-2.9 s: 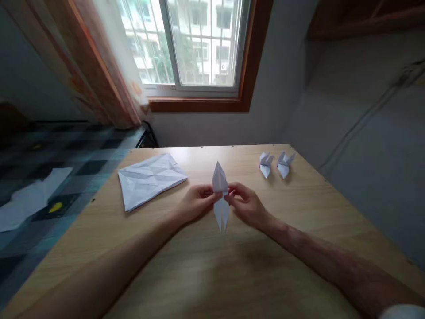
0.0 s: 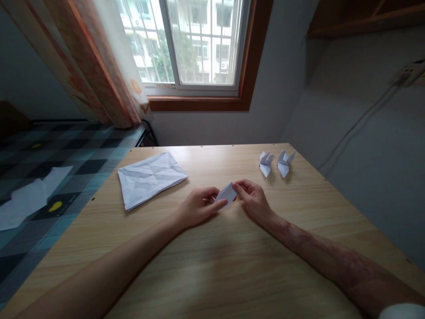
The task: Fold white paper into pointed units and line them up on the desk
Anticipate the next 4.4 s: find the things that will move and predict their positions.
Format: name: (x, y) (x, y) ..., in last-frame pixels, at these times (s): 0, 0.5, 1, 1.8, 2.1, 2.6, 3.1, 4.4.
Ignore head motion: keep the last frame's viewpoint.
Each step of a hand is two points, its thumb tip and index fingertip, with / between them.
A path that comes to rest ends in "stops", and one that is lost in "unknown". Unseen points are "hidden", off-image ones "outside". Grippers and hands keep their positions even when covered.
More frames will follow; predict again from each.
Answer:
white origami crane: (226, 194) (220, 189) (219, 184) (223, 186) (225, 191) stops
left hand: (228, 203)/(225, 204) (218, 184)/(214, 192) (224, 193)/(223, 197) (225, 198)/(225, 201) (223, 197)/(223, 204) (223, 199)/(219, 208) (223, 196)/(224, 192) (227, 204)/(224, 196)
right hand: (233, 184)/(232, 190) (226, 191)/(231, 194) (225, 194)/(226, 199) (232, 187)/(230, 186) (233, 187)/(231, 178) (234, 187)/(233, 184) (233, 189)/(236, 186) (226, 194)/(233, 184)

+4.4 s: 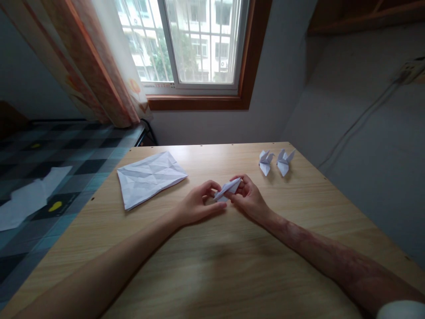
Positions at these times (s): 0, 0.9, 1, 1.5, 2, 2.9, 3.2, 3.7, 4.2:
white origami crane: (227, 190) (223, 193) (222, 193) (223, 189) (223, 192) (225, 199) stops
left hand: (226, 204)/(223, 196) (222, 198)/(223, 196) (222, 197)/(221, 196) (223, 198)/(220, 193) (223, 198)/(224, 200) (222, 200)/(218, 208) (224, 197)/(218, 205) stops
right hand: (225, 194)/(232, 183) (223, 199)/(226, 196) (223, 199)/(225, 195) (225, 195)/(230, 188) (229, 189)/(229, 184) (234, 184)/(234, 198) (232, 185)/(231, 198) (229, 190)/(229, 203) (227, 190)/(228, 199)

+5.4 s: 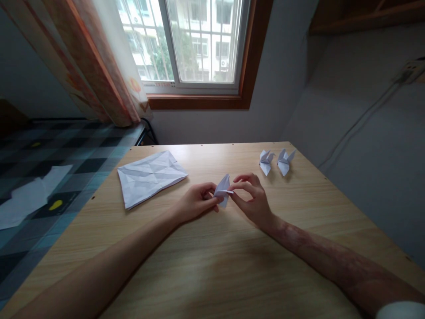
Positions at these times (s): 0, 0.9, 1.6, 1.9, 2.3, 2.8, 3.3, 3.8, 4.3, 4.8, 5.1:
left hand: (225, 199)/(222, 198) (218, 189)/(220, 188) (220, 194)/(220, 186) (221, 195)/(217, 190) (221, 197)/(218, 192) (222, 197)/(218, 191) (220, 194)/(218, 189) (220, 194)/(218, 188) (219, 197)/(217, 188) (222, 194)/(221, 192) (224, 198)/(225, 195)
right hand: (232, 191)/(230, 191) (221, 207)/(223, 206) (230, 193)/(232, 178) (230, 194)/(234, 175) (232, 193)/(234, 178) (231, 191)/(233, 177) (231, 192)/(229, 177) (229, 193)/(224, 186) (224, 198)/(217, 185) (227, 194)/(221, 192) (228, 192)/(225, 194)

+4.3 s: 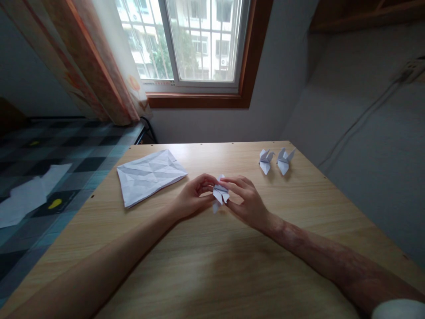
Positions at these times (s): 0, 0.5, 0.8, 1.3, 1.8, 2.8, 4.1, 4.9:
white origami crane: (220, 192) (221, 194) (223, 193) (223, 186) (225, 187) (220, 195) (220, 194) (216, 206)
left hand: (219, 196)/(217, 187) (221, 193)/(221, 191) (223, 197)/(224, 194) (221, 192)/(225, 192) (221, 190)/(224, 196) (222, 194)/(215, 204) (221, 191)/(213, 202) (226, 197)/(221, 204)
right hand: (223, 197)/(217, 184) (227, 193)/(220, 191) (227, 191)/(225, 193) (226, 190)/(226, 191) (226, 190)/(226, 190) (231, 187)/(229, 186) (234, 184)/(237, 184) (228, 190)/(230, 189)

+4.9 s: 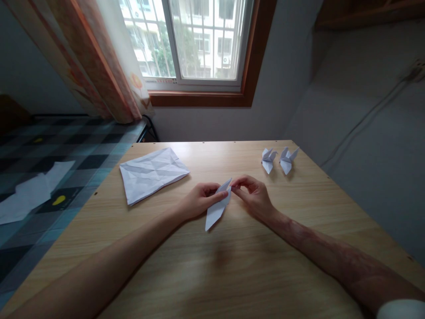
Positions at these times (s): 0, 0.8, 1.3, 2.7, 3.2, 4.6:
white origami crane: (218, 204) (216, 205) (215, 210) (222, 198) (226, 191) (225, 182)
left hand: (229, 195)/(224, 202) (228, 194)/(227, 196) (229, 197)/(224, 200) (225, 190)/(226, 195) (221, 197)/(225, 194) (221, 186)/(219, 188)
right hand: (230, 188)/(232, 188) (228, 190)/(230, 192) (227, 191)/(228, 195) (236, 181)/(236, 188) (240, 179)/(240, 183) (232, 184)/(230, 187)

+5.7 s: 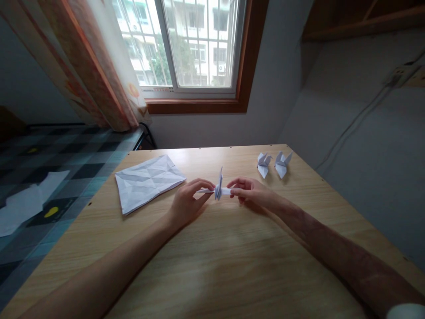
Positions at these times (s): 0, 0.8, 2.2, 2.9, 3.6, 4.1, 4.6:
white origami crane: (219, 189) (243, 165) (252, 159) (265, 159) (263, 164) stops
white origami crane: (264, 165) (264, 165) (264, 160) (275, 159) (274, 164) stops
creased white paper sheet: (149, 183) (149, 183) (149, 183) (149, 183) (149, 183) (149, 177) (149, 170)
left hand: (213, 192)/(214, 192) (214, 197)/(213, 190) (214, 197)/(214, 192) (214, 197)/(214, 192) (214, 199)/(215, 194) (167, 186)/(165, 178) (159, 166)/(162, 165)
right hand: (230, 192)/(228, 190) (248, 171)/(248, 172) (232, 179)/(235, 174) (245, 180)/(246, 174) (230, 199)/(222, 184) stops

